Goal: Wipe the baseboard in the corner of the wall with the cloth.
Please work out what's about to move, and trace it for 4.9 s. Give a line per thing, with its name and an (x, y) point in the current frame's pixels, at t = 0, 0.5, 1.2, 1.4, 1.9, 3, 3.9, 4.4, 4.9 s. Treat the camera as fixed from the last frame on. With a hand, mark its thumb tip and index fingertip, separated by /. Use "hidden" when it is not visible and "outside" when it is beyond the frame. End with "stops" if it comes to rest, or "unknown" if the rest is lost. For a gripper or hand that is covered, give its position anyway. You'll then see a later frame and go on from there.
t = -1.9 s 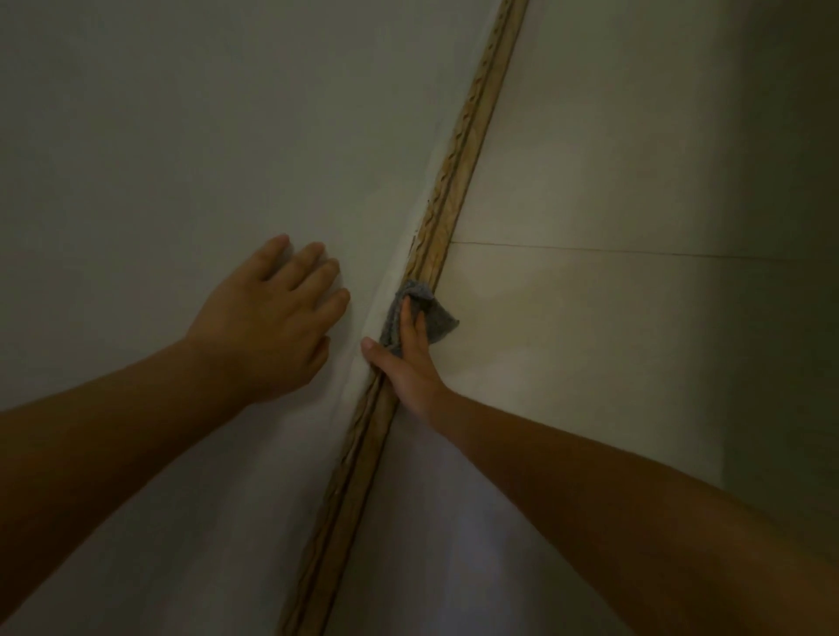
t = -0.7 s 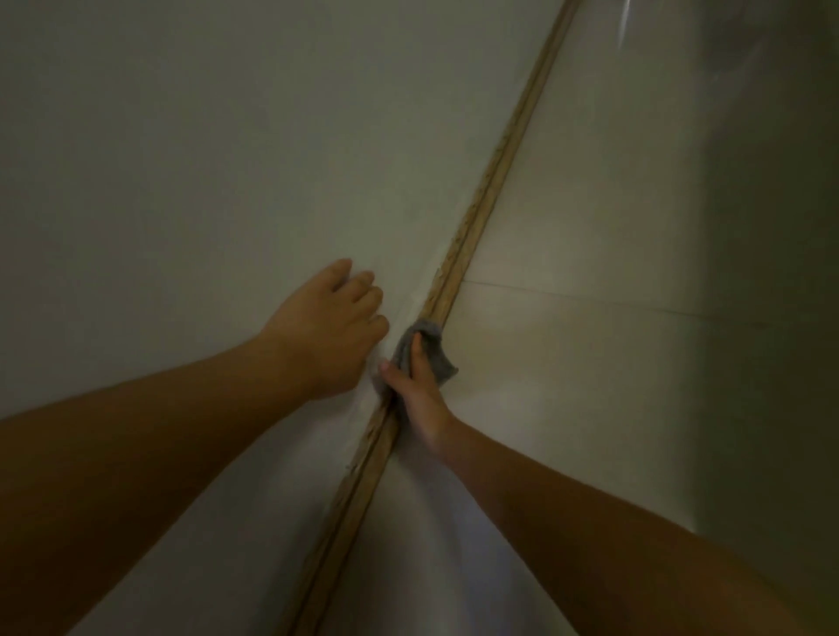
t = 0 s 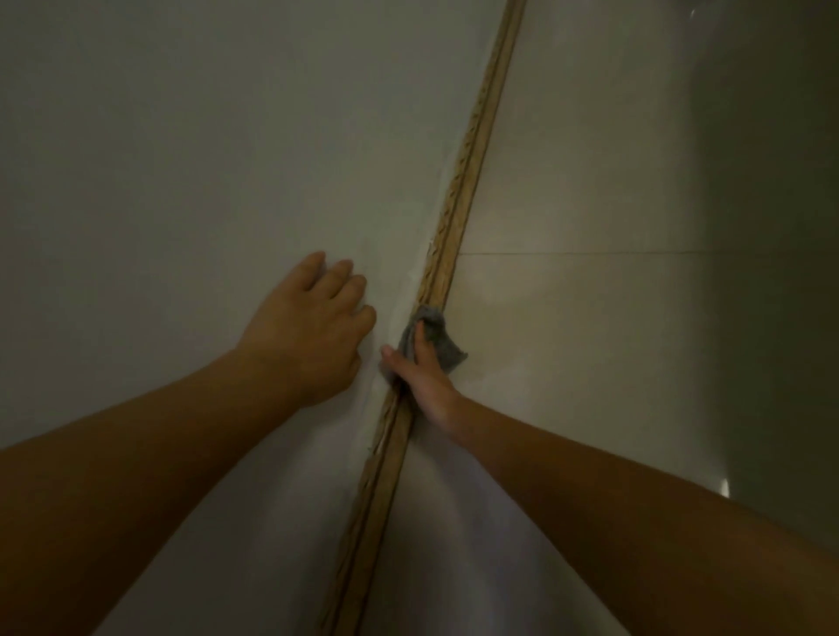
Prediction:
gray cloth: (429, 341) (419, 362) (413, 410) (416, 394) (412, 417) (407, 436) (394, 479) (390, 479) (379, 510)
left hand: (365, 341)/(375, 293) (349, 354)/(360, 297) (351, 367)/(344, 321) (343, 369)/(333, 326) (344, 385)/(357, 323) (348, 383)/(347, 336) (300, 476)/(303, 414) (244, 544)/(254, 466) (196, 629)/(216, 532)
right hand: (368, 341)/(411, 322) (364, 372)/(401, 343) (355, 428)/(389, 395) (361, 403)/(396, 375) (346, 446)/(392, 402) (340, 453)/(386, 414) (318, 571)/(378, 453) (307, 557)/(378, 448) (293, 604)/(370, 476)

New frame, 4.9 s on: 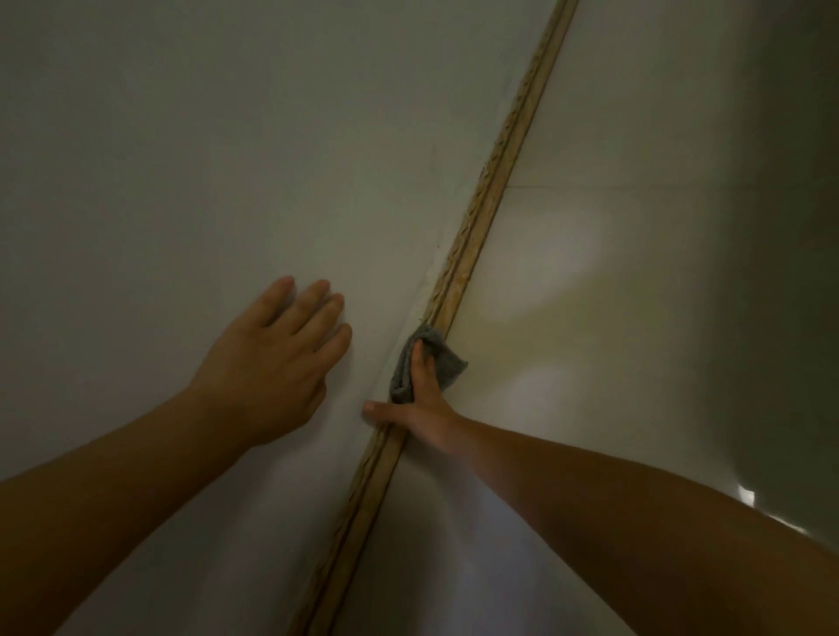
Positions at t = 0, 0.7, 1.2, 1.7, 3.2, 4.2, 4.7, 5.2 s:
gray cloth: (427, 361) (426, 375) (420, 391) (421, 389) (404, 429) (372, 527) (359, 562) (350, 586)
left hand: (315, 370)/(323, 327) (322, 366)/(336, 313) (324, 373)/(332, 315) (343, 407)/(373, 349) (331, 422)/(357, 366) (335, 467)/(355, 408) (347, 471)/(377, 406) (336, 478)/(364, 414)
right hand: (363, 406)/(421, 342) (355, 412)/(418, 355) (348, 435)/(410, 373) (355, 422)/(411, 371) (339, 443)/(396, 402) (303, 556)/(359, 500) (291, 594)/(346, 535) (273, 626)/(336, 560)

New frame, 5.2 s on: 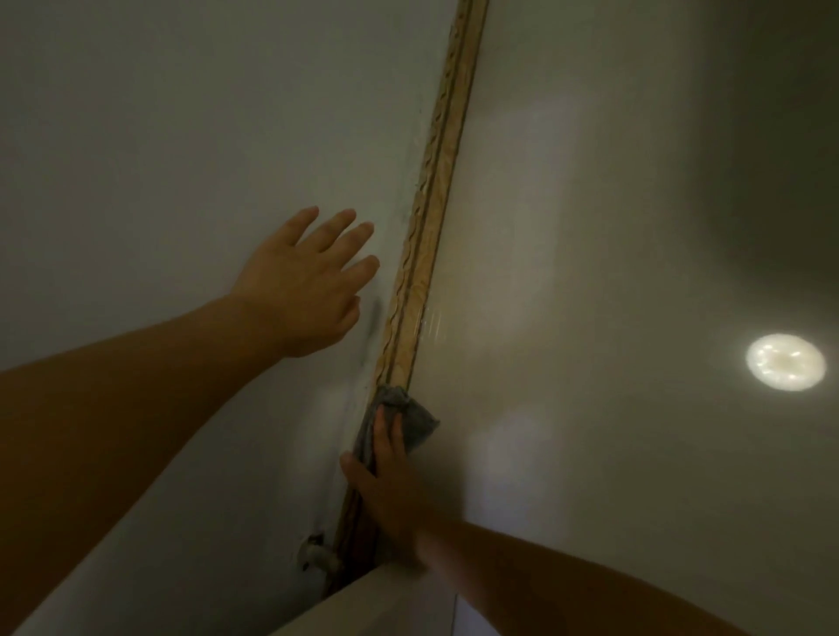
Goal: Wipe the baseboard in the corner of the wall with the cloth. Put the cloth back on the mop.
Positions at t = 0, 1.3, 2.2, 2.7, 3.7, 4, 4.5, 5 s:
gray cloth: (397, 418) (406, 331) (462, 99) outside hidden hidden hidden hidden
left hand: (365, 295)/(379, 245) (373, 282)/(393, 228) (424, 181)/(413, 87) outside unknown
right hand: (338, 451)/(380, 405) (402, 364)/(397, 325) (503, 133)/(457, 65) outside unknown

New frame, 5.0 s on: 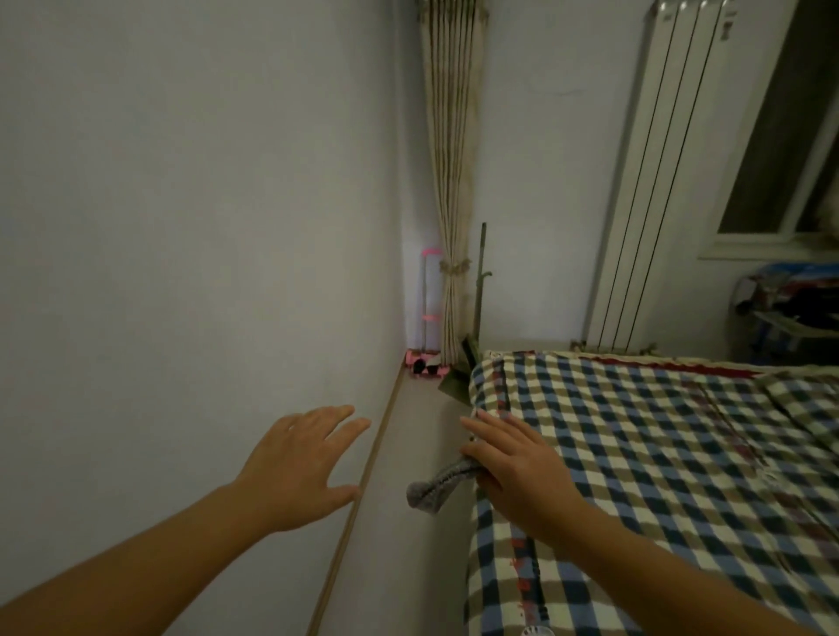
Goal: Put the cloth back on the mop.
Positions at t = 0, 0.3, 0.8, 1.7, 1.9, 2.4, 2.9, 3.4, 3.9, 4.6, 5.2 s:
gray cloth: (442, 484) (417, 412) (415, 380) (437, 319) (431, 301) (428, 280) (438, 265) (436, 265) (432, 259) (438, 267) (441, 269)
left hand: (363, 494)/(361, 426) (352, 427)/(356, 382) (354, 381)/(360, 342) (406, 325)/(405, 309) (405, 305)/(405, 295) (406, 283)/(410, 275) (422, 265)/(426, 257) (417, 263)/(419, 256) (413, 267)/(420, 252) (421, 266)/(428, 255) (423, 271)/(425, 260)
right hand: (470, 469)/(459, 450) (443, 402)/(436, 393) (437, 371)/(434, 361) (452, 310)/(449, 308) (445, 293)/(443, 292) (439, 276)/(438, 273) (447, 261)/(445, 259) (443, 260)/(442, 261) (437, 253)/(439, 258) (445, 264)/(444, 265) (449, 266)/(448, 268)

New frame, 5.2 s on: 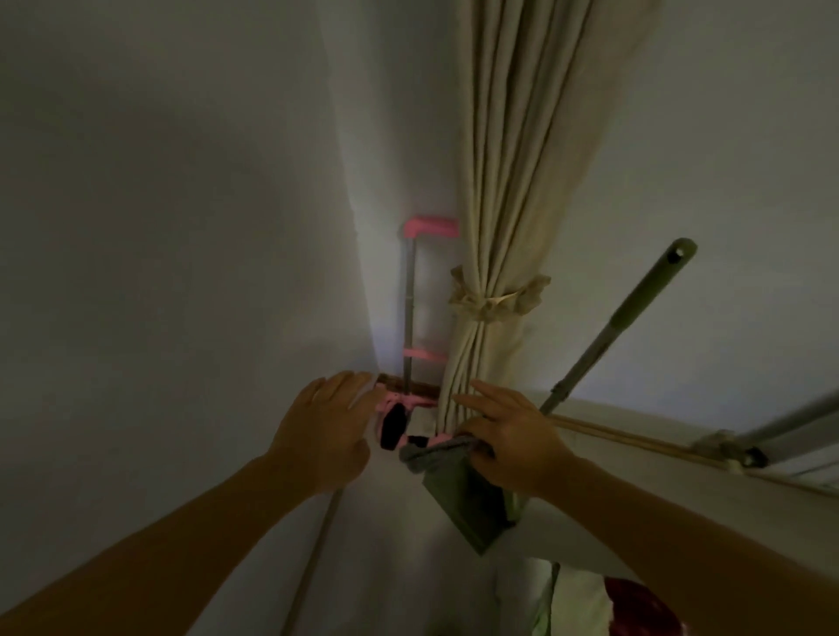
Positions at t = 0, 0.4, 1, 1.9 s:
gray cloth: (434, 455) (413, 428) (402, 426) (401, 420)
left hand: (354, 460)/(374, 396) (376, 441)/(383, 389) (386, 444)/(392, 406) (380, 439)/(389, 408)
right hand: (468, 455)/(464, 440) (438, 431)/(431, 419) (419, 438)/(415, 423) (412, 424)/(410, 417)

